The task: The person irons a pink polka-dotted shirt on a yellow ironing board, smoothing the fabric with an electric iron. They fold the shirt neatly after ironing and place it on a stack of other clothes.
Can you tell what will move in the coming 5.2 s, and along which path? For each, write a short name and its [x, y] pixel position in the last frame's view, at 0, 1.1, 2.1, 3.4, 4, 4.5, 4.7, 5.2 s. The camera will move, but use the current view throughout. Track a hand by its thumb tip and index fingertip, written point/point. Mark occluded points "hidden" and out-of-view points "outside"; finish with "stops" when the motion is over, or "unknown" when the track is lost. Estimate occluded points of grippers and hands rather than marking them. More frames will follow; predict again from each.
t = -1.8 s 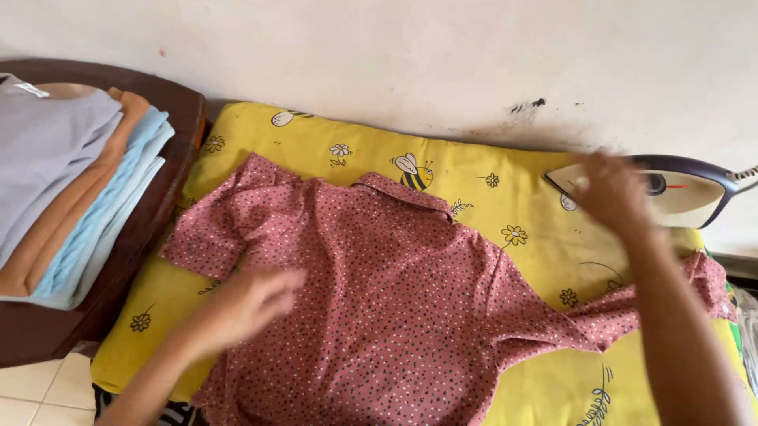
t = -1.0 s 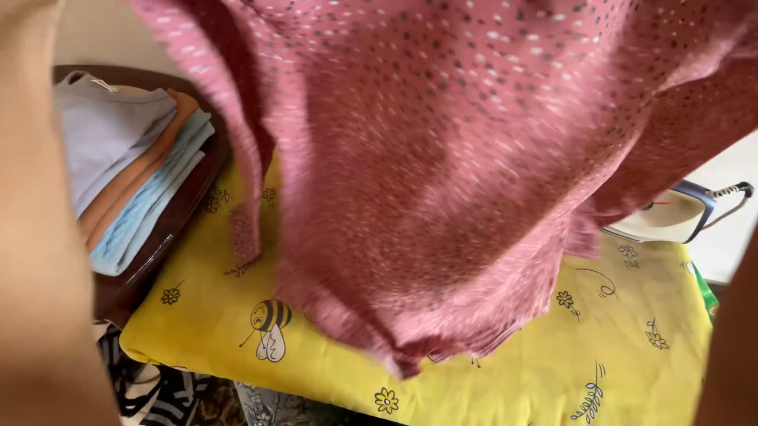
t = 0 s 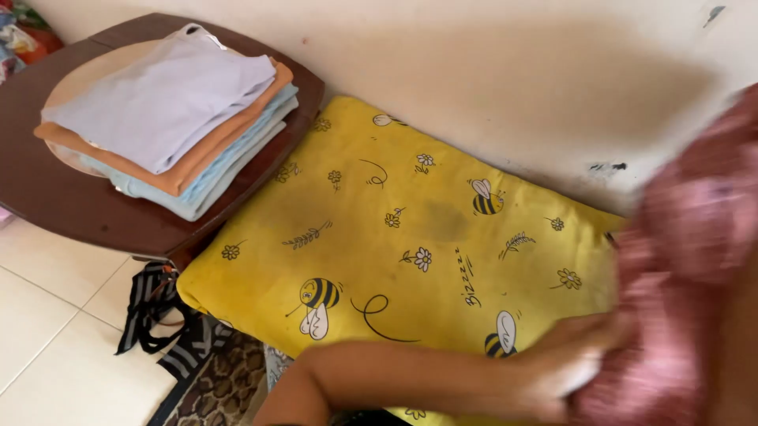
pink polka-dotted shirt: [675, 272] [522, 326] [538, 325] [514, 312] [511, 316] [492, 311] [497, 303] [503, 297]
left hand: [639, 317]/[653, 334] [367, 409]/[328, 349] [425, 284]/[431, 258] [412, 245]/[418, 209] [338, 348]/[346, 295] [439, 246]/[448, 211] [486, 174]/[497, 151] [482, 147]/[480, 147]
right hand: [721, 116]/[723, 103] [688, 404]/[722, 416] outside outside outside [648, 260]/[651, 255] [668, 261]/[673, 260] [685, 265]/[691, 267]

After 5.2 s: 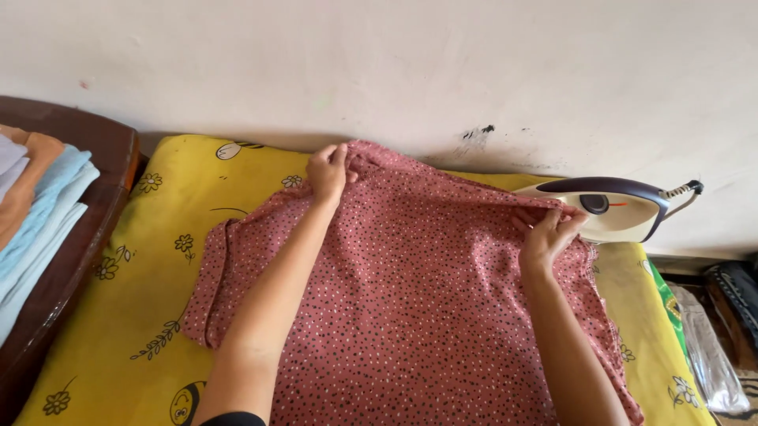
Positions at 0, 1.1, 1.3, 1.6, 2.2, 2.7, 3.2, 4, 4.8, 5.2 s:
left hand: [343, 148]/[343, 146] [420, 256]/[413, 220] stops
right hand: [559, 209]/[563, 209] [542, 344]/[563, 316] [603, 342]/[627, 329] [579, 297]/[605, 299] [545, 328]/[545, 334] [596, 296]/[607, 301] [602, 296]/[608, 293] [573, 293]/[573, 295] [574, 253]/[583, 253] [587, 252]/[591, 249]

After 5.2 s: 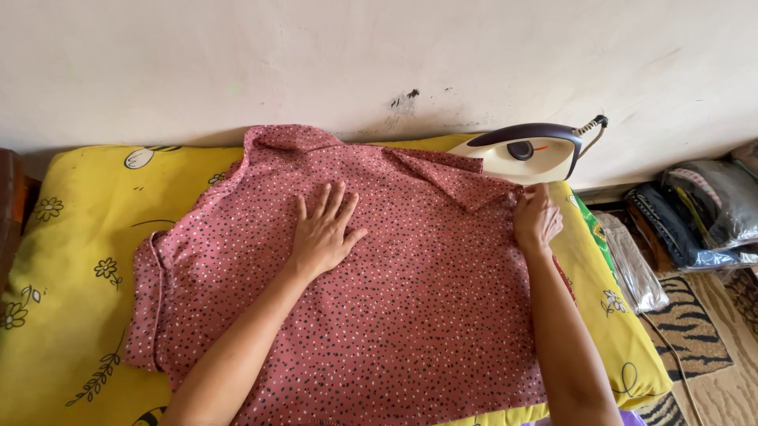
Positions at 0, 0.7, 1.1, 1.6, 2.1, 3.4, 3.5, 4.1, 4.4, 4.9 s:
pink polka-dotted shirt: [361, 284] [345, 283] stops
cream and purple electric iron: [522, 154] [522, 154] [522, 154] [525, 151] [481, 285] [247, 419] [208, 417] [531, 369] [421, 391] [587, 368]
left hand: [368, 229]/[357, 196] [366, 232]/[356, 193] [365, 230]/[354, 190] [211, 309]/[174, 256] [193, 425]/[153, 396] outside outside outside [267, 421]/[224, 373] [307, 393]/[272, 341]
right hand: [524, 197]/[528, 194] [467, 305]/[489, 256] [591, 295]/[614, 282] [522, 143]/[533, 125] [474, 288]/[475, 265] outside/[187, 425] [184, 424]/[144, 405] [537, 371]/[551, 362] [417, 410]/[434, 391] [583, 355]/[601, 346]

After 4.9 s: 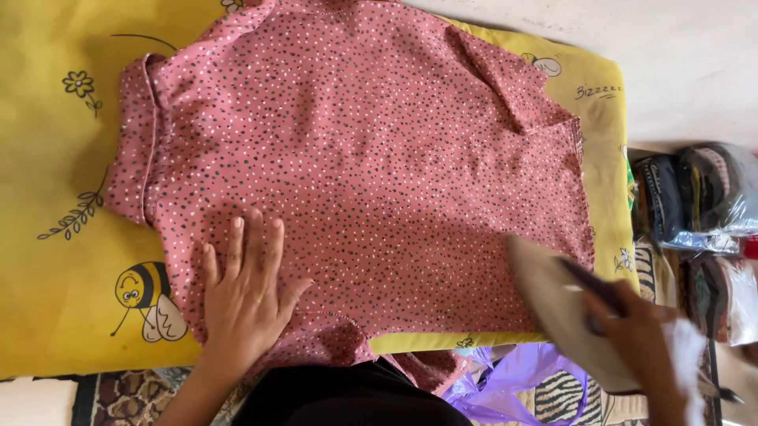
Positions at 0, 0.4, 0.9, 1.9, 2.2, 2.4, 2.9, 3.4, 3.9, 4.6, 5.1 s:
cream and purple electric iron: [580, 314] [455, 275] [323, 94] [423, 240] [634, 254] [572, 284] [551, 151] [574, 245] [446, 239] [552, 282] [652, 322]
left hand: [309, 282]/[277, 221] [320, 335]/[306, 286] [325, 352]/[319, 299] [271, 275]/[238, 210] [272, 271]/[241, 208] [270, 271]/[238, 209] [270, 270]/[238, 208] [272, 269]/[240, 208] [291, 257]/[265, 193] [289, 255]/[266, 199] [286, 258]/[264, 200]
right hand: [584, 302]/[602, 298] [454, 277]/[475, 264] [298, 66]/[335, 53] [426, 229]/[458, 224] [627, 209]/[654, 228] [581, 276]/[595, 259] [556, 108]/[588, 127] [576, 219]/[603, 220] [447, 225]/[470, 227] [556, 279]/[572, 276] [671, 325]/[678, 298]

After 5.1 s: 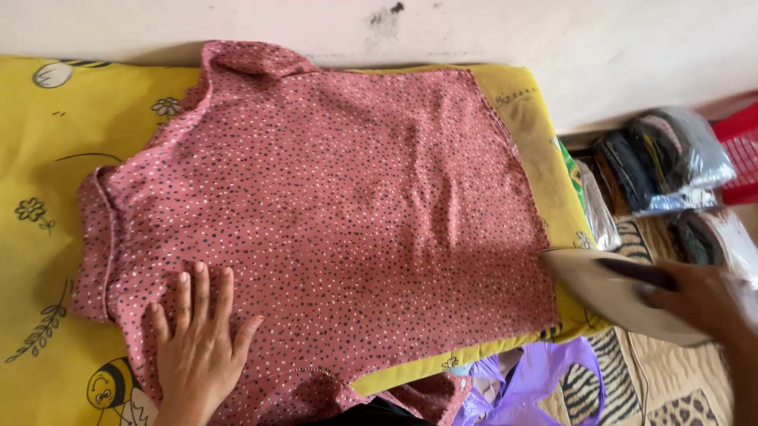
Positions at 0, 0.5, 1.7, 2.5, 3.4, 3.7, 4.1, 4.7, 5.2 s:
cream and purple electric iron: [628, 293] hidden [253, 148] [257, 171] [211, 204] [225, 212] [235, 260] [265, 311] [496, 292]
left hand: [257, 319]/[225, 270] [162, 200]/[112, 150] [106, 180]/[54, 109] [105, 186]/[33, 108] [72, 267]/outside [110, 348]/[2, 323] [123, 339]/[12, 322] [111, 343]/outside [123, 342]/outside

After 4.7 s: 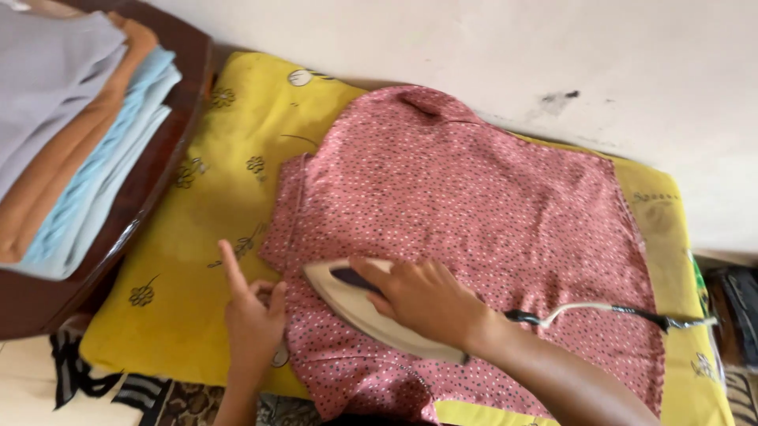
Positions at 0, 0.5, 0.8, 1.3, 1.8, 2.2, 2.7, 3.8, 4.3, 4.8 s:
cream and purple electric iron: [385, 305] [594, 379] [570, 359] [570, 359] [570, 359] [570, 359] [566, 299] [598, 222] [561, 232] [679, 287]
left hand: [284, 281]/[218, 246] [277, 285]/[214, 246] [298, 234]/[274, 174] [491, 132]/[510, 120] [523, 105]/[517, 108] [503, 122]/[538, 105] [456, 117]/[461, 122] [489, 153]/[493, 128] [494, 159]/[486, 133] [479, 191]/[477, 150]
right hand: [372, 293]/[354, 261] [587, 366]/[618, 364] [559, 277]/[559, 274] [581, 178]/[586, 175] [626, 216]/[617, 216] [608, 192]/[600, 178] [584, 283]/[585, 263] [595, 192]/[620, 195] [561, 202]/[586, 196] [680, 247]/[705, 258]

